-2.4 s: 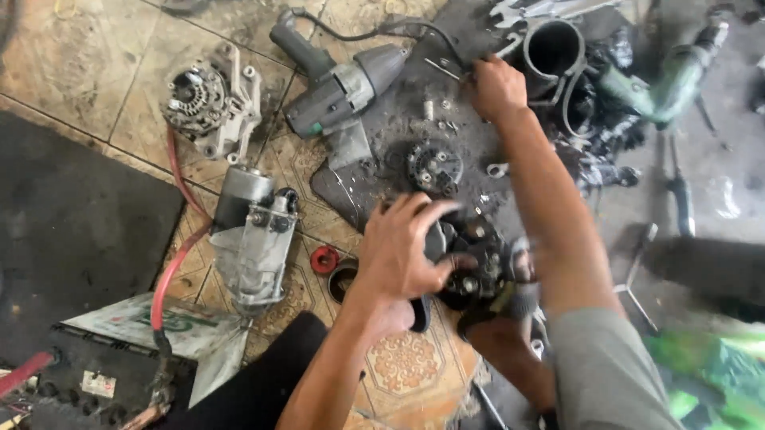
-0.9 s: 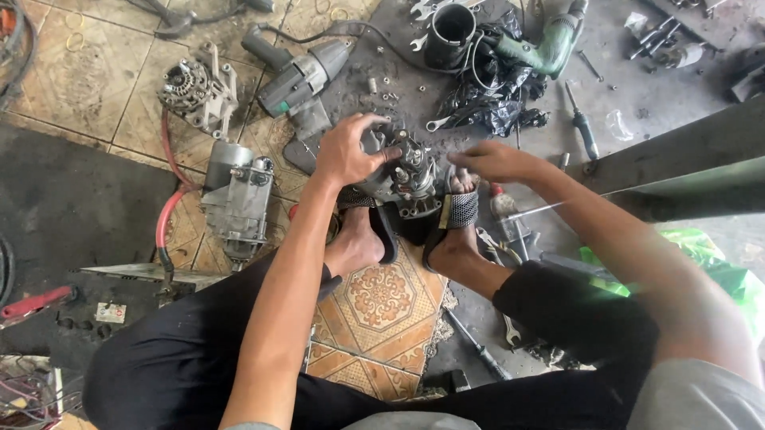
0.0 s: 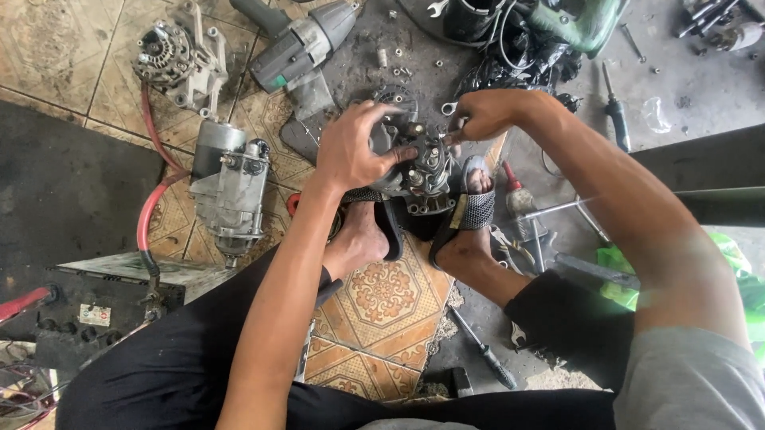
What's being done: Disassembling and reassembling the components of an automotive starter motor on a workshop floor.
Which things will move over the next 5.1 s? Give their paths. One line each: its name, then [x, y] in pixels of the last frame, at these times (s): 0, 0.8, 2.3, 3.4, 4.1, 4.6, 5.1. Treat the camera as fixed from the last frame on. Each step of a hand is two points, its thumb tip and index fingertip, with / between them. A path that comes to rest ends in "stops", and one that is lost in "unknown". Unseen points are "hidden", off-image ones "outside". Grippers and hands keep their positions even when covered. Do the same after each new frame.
left hand: [421, 146]/[401, 114] [417, 165]/[398, 117] [408, 148]/[396, 119] [420, 150]/[398, 117] stops
right hand: [446, 139]/[454, 137] [453, 146]/[468, 140] [448, 146]/[454, 145] [458, 162]/[469, 159] [448, 140]/[455, 139] [459, 132]/[467, 144] [459, 145]/[469, 149]

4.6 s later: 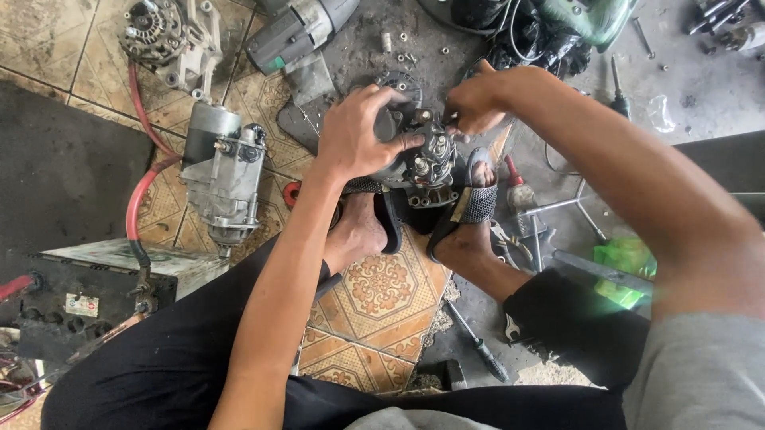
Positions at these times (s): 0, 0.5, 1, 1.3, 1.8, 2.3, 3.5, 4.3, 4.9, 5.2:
left hand: [428, 148]/[405, 104] [428, 144]/[403, 99] [430, 137]/[406, 103] [428, 144]/[402, 100] [429, 147]/[403, 102] [425, 146]/[402, 102] [426, 146]/[401, 99] [419, 146]/[405, 92] [412, 142]/[406, 89] [429, 148]/[409, 93]
right hand: [466, 123]/[473, 135] [465, 137]/[475, 141] [456, 136]/[463, 136] [452, 123]/[460, 135] [456, 127]/[464, 134] [447, 138]/[455, 125] [461, 130]/[451, 122] [455, 129]/[460, 122] [458, 123]/[463, 122] [462, 127]/[467, 129]

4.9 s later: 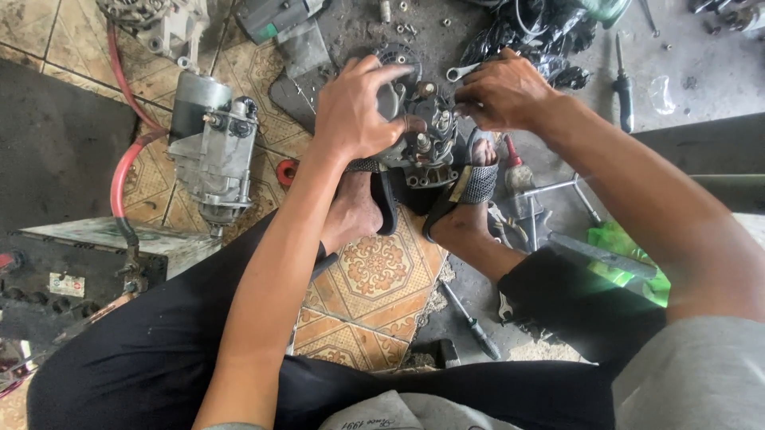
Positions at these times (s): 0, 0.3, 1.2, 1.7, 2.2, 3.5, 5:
starter motor with black solenoid cap: [416, 129] [419, 134] [408, 145] [408, 136] [411, 133] [417, 127] [416, 135]
L-shaped hex key: hidden hidden hidden hidden hidden [417, 155] [444, 139]
left hand: [414, 127]/[409, 70] [431, 133]/[412, 75] [422, 109]/[396, 80] [424, 93]/[398, 71] [415, 125]/[390, 73] [418, 140]/[391, 79] [413, 134]/[388, 79]
right hand: [460, 109]/[465, 108] [465, 113]/[469, 115] [442, 158]/[439, 151] [438, 155]/[442, 142] [446, 153]/[441, 142] [412, 163]/[413, 170] [449, 147]/[451, 140]

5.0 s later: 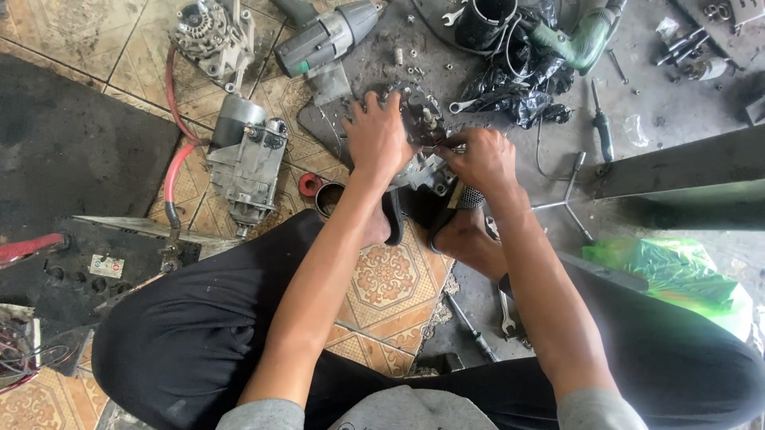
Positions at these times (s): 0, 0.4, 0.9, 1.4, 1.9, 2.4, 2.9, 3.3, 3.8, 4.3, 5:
L-shaped hex key: [440, 147] [441, 149] [443, 146] [442, 141] [440, 137] [440, 139] [437, 143] [429, 150] [420, 160] [428, 154] [439, 147]
right hand: [444, 153]/[446, 149] [444, 153]/[446, 150] [441, 152]/[446, 145] [445, 146]/[449, 140] [444, 145]/[445, 140] [441, 149]/[445, 142] [437, 157]/[445, 153] [434, 161]/[439, 161] [419, 168]/[420, 174] [403, 170]/[415, 167] [444, 151]/[447, 149]

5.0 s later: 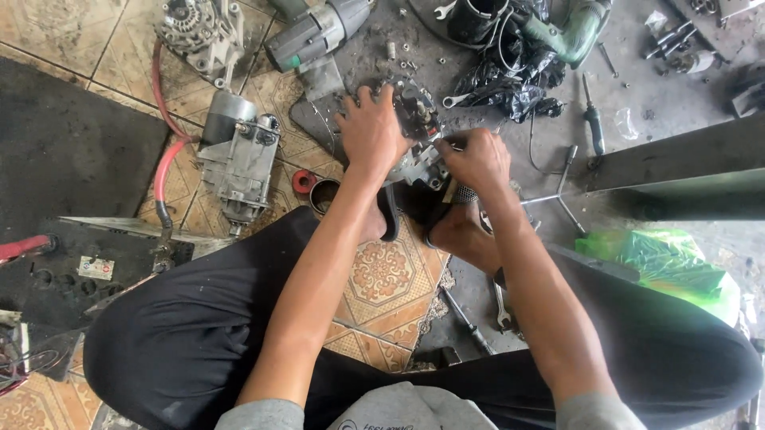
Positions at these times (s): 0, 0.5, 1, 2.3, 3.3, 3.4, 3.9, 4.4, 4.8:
L-shaped hex key: [438, 141] [436, 137] [437, 134] [444, 123] [435, 137] [435, 138] hidden hidden hidden
right hand: [442, 146]/[445, 144] [440, 145]/[443, 141] [441, 143]/[445, 139] [447, 129]/[445, 119] [448, 146]/[447, 146] [447, 148]/[445, 147] [440, 157]/[442, 154] stops

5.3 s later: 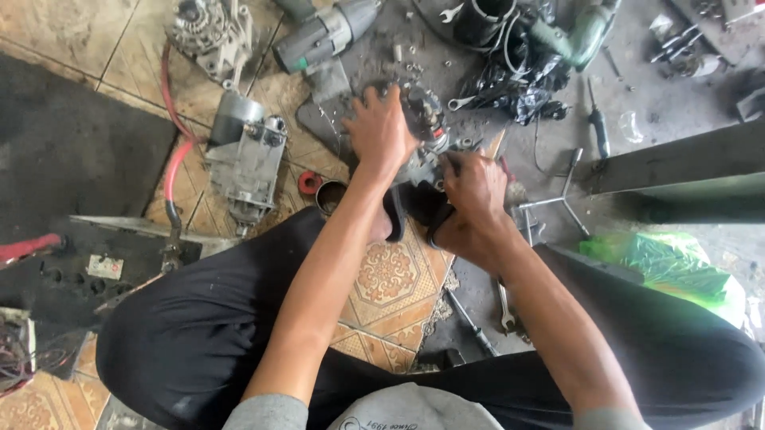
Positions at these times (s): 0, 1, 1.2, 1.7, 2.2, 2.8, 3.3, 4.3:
starter motor with black solenoid cap: [417, 137] [411, 144] [416, 150] [452, 175] [444, 164] [437, 148] [440, 137] [448, 152]
small metal washer: hidden hidden hidden hidden hidden hidden [407, 46] [497, 128]
left hand: [417, 140]/[393, 86] [410, 135]/[371, 100] [415, 144]/[385, 102] [439, 181]/[456, 134] [433, 190]/[446, 145] [458, 175]/[467, 145] [460, 166]/[468, 137] [455, 187]/[462, 145]
right hand: [443, 164]/[446, 157] [504, 113]/[513, 89] [562, 145]/[564, 112] [480, 147]/[477, 134] [469, 148]/[464, 131] [391, 48]/[373, 35] [409, 52]/[417, 51] [507, 137]/[504, 124]

